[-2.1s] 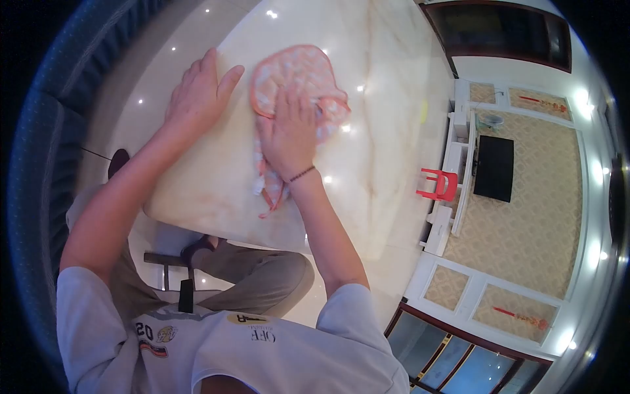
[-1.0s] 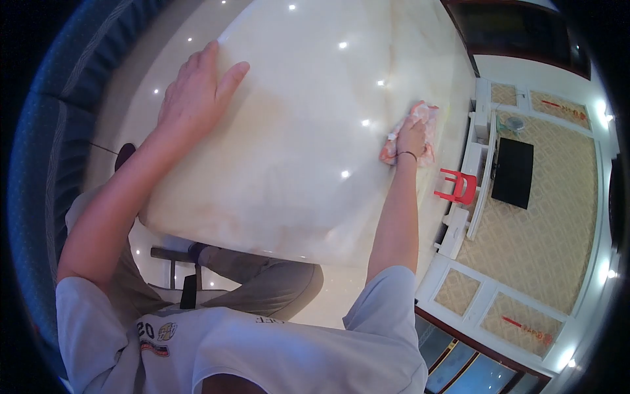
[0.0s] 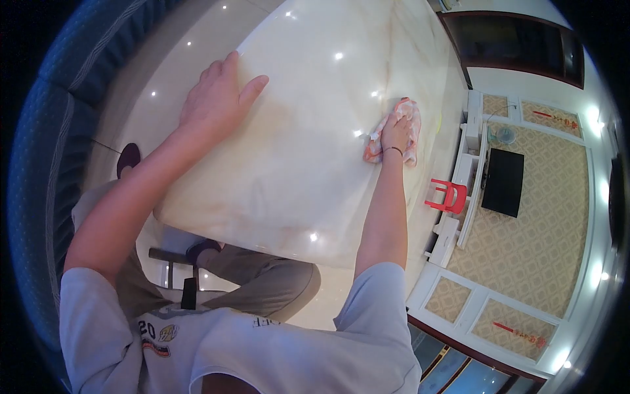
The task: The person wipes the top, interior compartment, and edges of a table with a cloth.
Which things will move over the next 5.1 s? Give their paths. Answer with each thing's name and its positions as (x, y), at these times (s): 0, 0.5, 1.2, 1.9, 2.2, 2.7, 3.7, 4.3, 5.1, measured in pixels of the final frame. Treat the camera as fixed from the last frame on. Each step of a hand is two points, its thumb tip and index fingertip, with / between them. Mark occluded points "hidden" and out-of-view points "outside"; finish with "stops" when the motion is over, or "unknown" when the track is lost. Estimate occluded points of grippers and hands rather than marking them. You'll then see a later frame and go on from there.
pink and white patterned cloth with orange trim: (397, 132) (350, 141) (390, 132) (330, 45) (371, 85) (283, 56) (420, 161) (390, 214) (392, 115)
left hand: (260, 79)/(230, 54) (260, 82)/(230, 56) (264, 80)/(232, 54) (256, 70)/(224, 52) (258, 70)/(225, 51) (253, 63)/(224, 48) (243, 61)/(219, 45) (258, 62)/(228, 45) (257, 70)/(226, 51)
right hand: (395, 113)/(404, 117) (328, 147)/(349, 124) (383, 116)/(397, 117) (310, 32)/(328, 23) (358, 66)/(373, 64) (245, 69)/(262, 38) (421, 150)/(428, 151) (380, 206)/(395, 202) (380, 102)/(394, 98)

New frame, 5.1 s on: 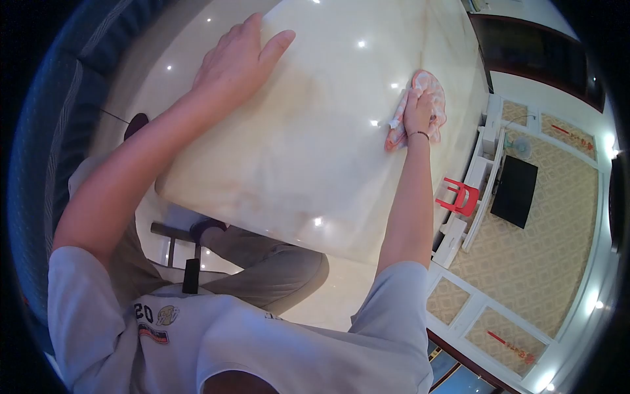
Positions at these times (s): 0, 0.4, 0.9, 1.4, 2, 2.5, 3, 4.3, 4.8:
pink and white patterned cloth with orange trim: (419, 107) (394, 152) (420, 109) (400, 148) (419, 115) (397, 140) (411, 121) (347, 167) (418, 85)
right hand: (410, 91)/(423, 90) (378, 146)/(401, 133) (412, 95)/(425, 92) (385, 139)/(410, 128) (412, 99)/(425, 95) (395, 131)/(400, 132) (442, 133)/(458, 125) (324, 187)/(345, 156) (407, 84)/(419, 76)

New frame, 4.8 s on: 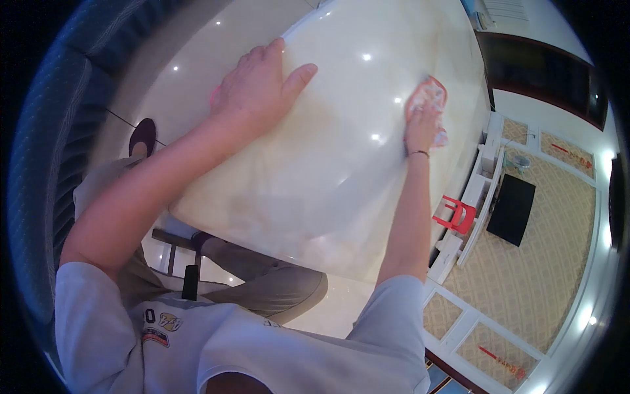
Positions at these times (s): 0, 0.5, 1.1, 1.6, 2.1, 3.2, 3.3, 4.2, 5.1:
pink and white patterned cloth with orange trim: (426, 111) (421, 147) (382, 53) (445, 157) (427, 201) (404, 199) (423, 189) (364, 199) (364, 199)
left hand: (307, 70)/(273, 42) (313, 70)/(278, 43) (308, 70)/(276, 41) (307, 60)/(273, 34) (308, 63)/(271, 34) (306, 54)/(273, 30) (308, 54)/(274, 29) (311, 60)/(274, 33) (310, 61)/(272, 34)
right hand: (416, 109)/(428, 101) (410, 142)/(424, 134) (358, 58)/(373, 41) (438, 148)/(445, 146) (420, 188)/(425, 189) (387, 204)/(404, 191) (409, 185)/(424, 177) (424, 175)/(428, 165) (426, 158)/(426, 154)

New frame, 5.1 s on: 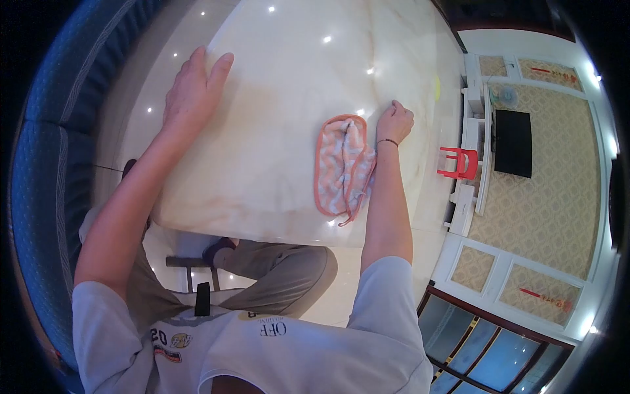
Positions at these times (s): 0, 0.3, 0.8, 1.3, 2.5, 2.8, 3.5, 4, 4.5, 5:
pink and white patterned cloth with orange trim: (344, 166) (344, 166) (344, 166) (344, 166) (346, 162) (374, 136) (396, 111) (365, 149) (396, 110) (394, 111)
right hand: (392, 108)/(392, 104) (393, 108)/(393, 104) (394, 108)/(392, 104) (394, 108)/(393, 105) (349, 169)/(357, 151) (363, 136)/(372, 122) (387, 106)/(394, 100) (358, 151)/(366, 138) (390, 104)/(395, 99) (389, 105)/(396, 101)

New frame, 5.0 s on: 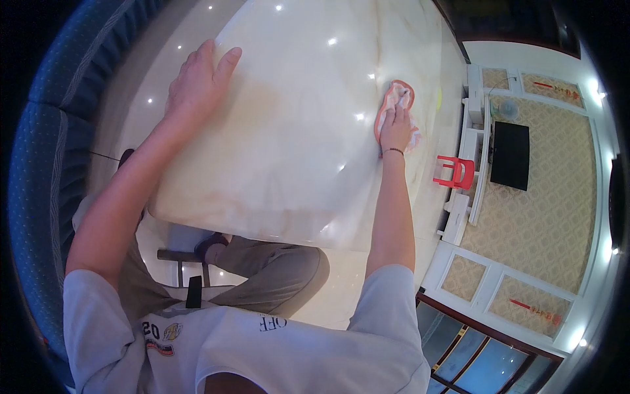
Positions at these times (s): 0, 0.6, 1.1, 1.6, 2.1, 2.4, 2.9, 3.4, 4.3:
pink and white patterned cloth with orange trim: (396, 116) (394, 116) (395, 114) (396, 110) (395, 108) (372, 108) (285, 29) (388, 73) (274, 97)
left hand: (237, 54)/(208, 43) (236, 49)/(206, 41) (237, 54)/(206, 43) (239, 54)/(208, 42) (236, 55)/(207, 45) (240, 52)/(210, 41) (229, 48)/(203, 42) (230, 47)/(201, 40) (221, 40)/(201, 41)
right hand: (392, 111)/(398, 106) (390, 110)/(395, 104) (390, 109)/(395, 103) (390, 106)/(398, 96) (388, 100)/(396, 98) (362, 102)/(369, 97) (267, 26)/(276, 4) (383, 62)/(392, 49) (245, 110)/(258, 76)

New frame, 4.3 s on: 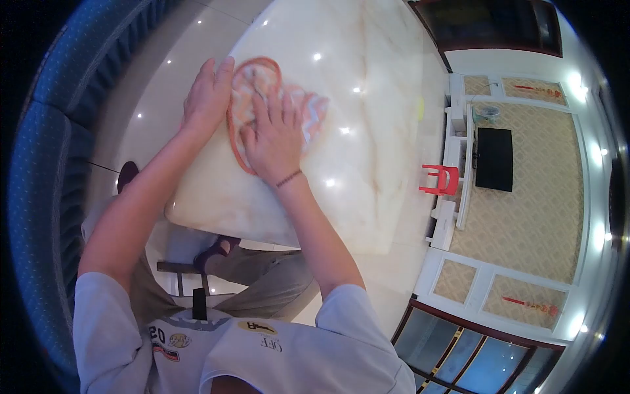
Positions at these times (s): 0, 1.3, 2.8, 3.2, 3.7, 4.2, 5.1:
pink and white patterned cloth with orange trim: (271, 114) (409, 159) (298, 42) (380, 68) (410, 147) (400, 207) (287, 183)
left hand: (231, 62)/(208, 61) (229, 58)/(207, 54) (220, 58)/(205, 57) (218, 74)/(209, 53) (208, 76)/(205, 52) (228, 54)/(219, 48) (159, 15)/(180, 23)
right hand: (251, 127)/(263, 97) (405, 144)/(413, 148) (282, 39)/(293, 17) (372, 61)/(379, 52) (407, 141)/(412, 137) (400, 201)/(406, 197) (271, 191)/(286, 163)

